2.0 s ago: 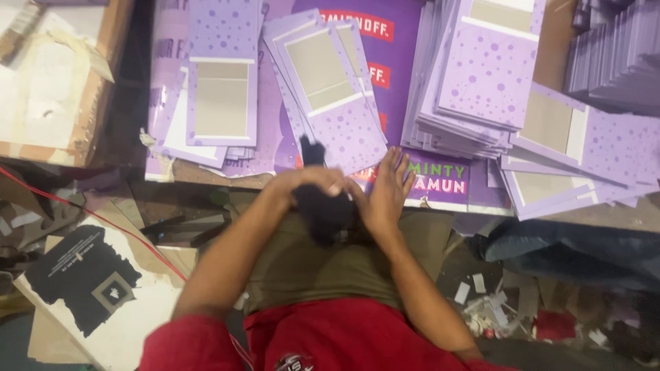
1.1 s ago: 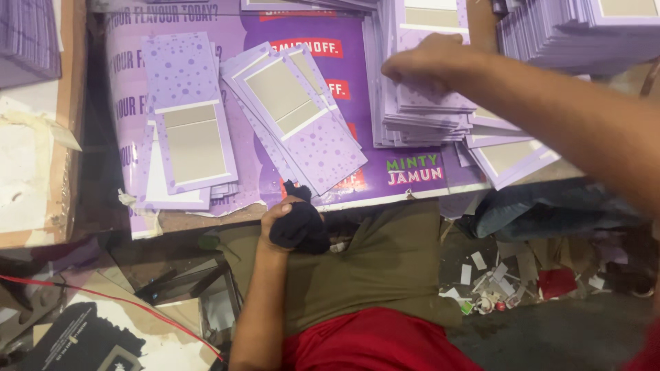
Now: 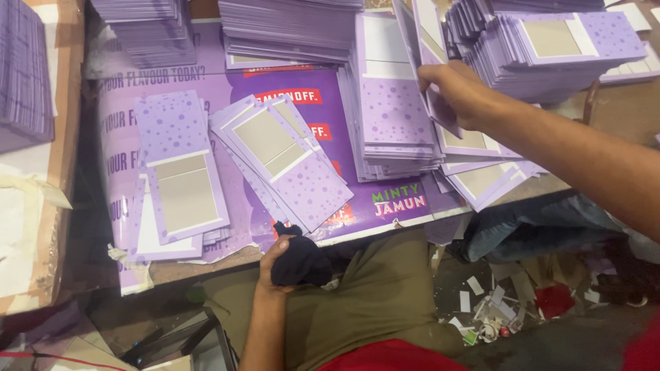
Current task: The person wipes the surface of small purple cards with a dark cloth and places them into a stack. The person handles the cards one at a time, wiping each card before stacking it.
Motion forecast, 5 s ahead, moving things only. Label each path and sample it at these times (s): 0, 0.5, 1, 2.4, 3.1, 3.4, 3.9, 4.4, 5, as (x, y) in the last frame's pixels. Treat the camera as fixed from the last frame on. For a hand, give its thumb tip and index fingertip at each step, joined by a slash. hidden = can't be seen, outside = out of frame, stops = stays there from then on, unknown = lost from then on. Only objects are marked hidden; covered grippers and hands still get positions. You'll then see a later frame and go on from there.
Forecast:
dark cloth: (301, 262) (303, 263) (302, 267) (307, 215) (278, 227) (321, 292) (306, 163) (305, 221) (271, 215)
purple dotted card: (433, 52) (400, 76) (411, 63) (294, 173) (303, 173) (293, 146) (294, 162) (290, 154) (293, 159)
left hand: (284, 242)/(299, 239) (285, 244)/(300, 240) (285, 247)/(303, 246) (346, 194)/(331, 185) (345, 204)/(332, 202) (313, 297)/(319, 281) (323, 162)/(309, 148) (319, 199)/(317, 200) (327, 219)/(315, 212)
right hand: (426, 92)/(427, 97) (399, 117)/(441, 64) (422, 87)/(415, 74) (356, 198)/(318, 196) (359, 200)/(325, 198) (328, 221)/(317, 191) (303, 226)/(353, 179) (304, 221)/(356, 171) (311, 219)/(351, 169)

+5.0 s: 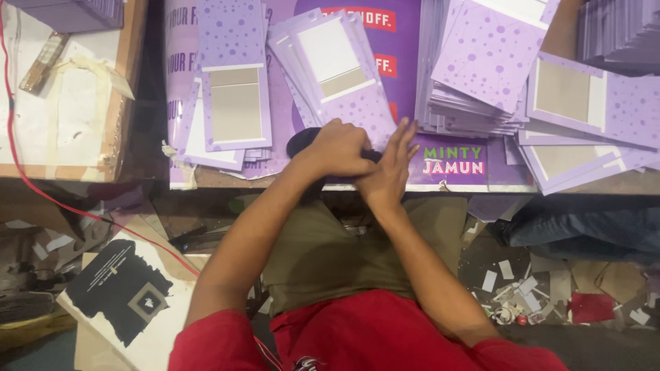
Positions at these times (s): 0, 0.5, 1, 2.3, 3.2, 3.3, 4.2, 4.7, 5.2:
dark cloth: (307, 147) (321, 122) (319, 118) (326, 140) (381, 97) (383, 99) (307, 192) (317, 183) (325, 160)
purple dotted card: (345, 91) (327, 88) (322, 82) (351, 80) (385, 68) (376, 67) (332, 96) stops
small stack of purple cards: (304, 91) (310, 85) (312, 91) (346, 65) (367, 48) (370, 51) (332, 99) stops
purple dotted card: (495, 36) (495, 36) (495, 36) (495, 36) (495, 36) (495, 36) (510, 40) (579, 68) (331, 97)
left hand: (364, 167)/(354, 156) (328, 122)/(299, 115) (316, 98)/(297, 102) (328, 139)/(286, 67) (374, 116)/outside (373, 111)/outside (331, 177)/(318, 140) (317, 178)/(306, 149) (388, 160)/(385, 130)
right hand: (348, 162)/(407, 118) (349, 101)/(375, 78) (329, 70)/(352, 84) (347, 98)/(370, 64) (356, 98)/(371, 66) (354, 95)/(371, 62) (428, 80)/(504, 37) (635, 129)/(572, 50) (407, 143)/(365, 135)

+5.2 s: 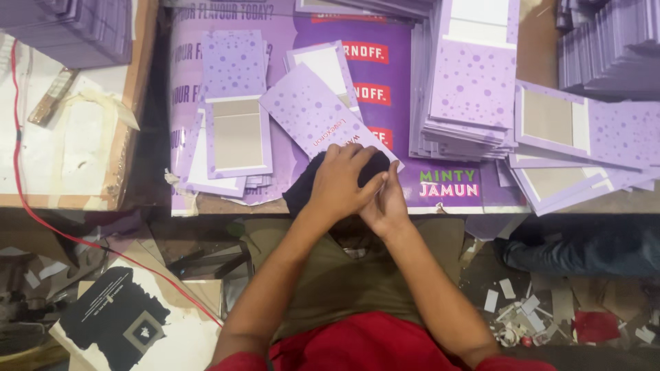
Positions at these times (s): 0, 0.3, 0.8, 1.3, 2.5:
dark cloth: (320, 180) (338, 124) (318, 148) (328, 277) (317, 247)
purple dotted card: (325, 122) (341, 128) (337, 132) (357, 109) (323, 121)
left hand: (379, 178)/(375, 150) (352, 127)/(349, 115) (363, 133)/(364, 127) (320, 268)/(335, 260) (310, 233)/(331, 240)
right hand: (399, 161)/(359, 155) (388, 165)/(361, 155) (383, 173)/(362, 163) (371, 182)/(366, 155) (369, 166)/(389, 137)

